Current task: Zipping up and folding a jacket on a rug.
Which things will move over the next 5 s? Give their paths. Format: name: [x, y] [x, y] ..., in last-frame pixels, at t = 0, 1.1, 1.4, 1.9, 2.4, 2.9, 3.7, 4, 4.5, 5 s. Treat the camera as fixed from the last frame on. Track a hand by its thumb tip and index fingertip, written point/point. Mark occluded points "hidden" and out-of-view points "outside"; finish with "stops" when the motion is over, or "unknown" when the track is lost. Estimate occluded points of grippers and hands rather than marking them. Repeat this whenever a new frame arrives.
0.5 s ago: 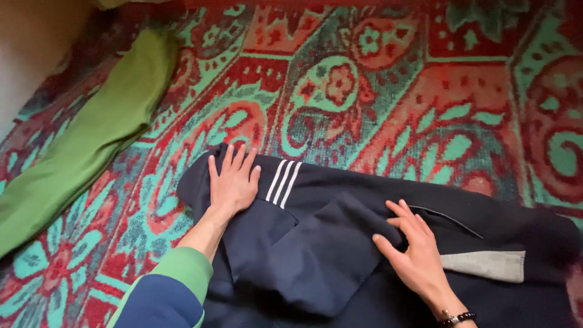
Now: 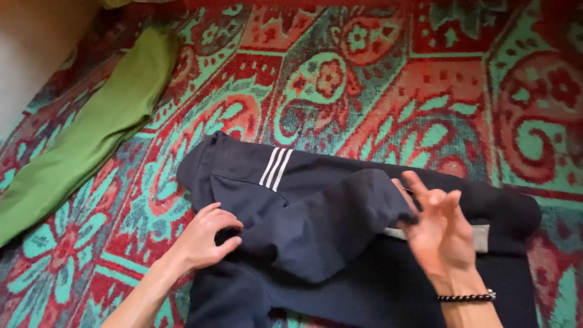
navy jacket with white stripes: [351, 241] [352, 239] [350, 238] [350, 227] [337, 231] [335, 238] [337, 240] [322, 229] [328, 225] [340, 232]
left hand: [240, 239]/[241, 230] [227, 194]/[232, 190] [250, 159]/[250, 161] [278, 159]/[275, 158] [258, 169]/[258, 156] [261, 169]/[255, 147] [262, 167]/[257, 148] [255, 159]/[257, 163] [297, 214]/[311, 213] [255, 160]/[258, 163]
right hand: [455, 193]/[434, 207] [488, 204]/[506, 205] [502, 217]/[540, 224] [489, 187]/[505, 173] [339, 224]/[341, 215] [275, 219]/[285, 208] [280, 227]/[291, 219] [372, 213]/[373, 212] [416, 230]/[430, 236] [488, 205]/[490, 201]

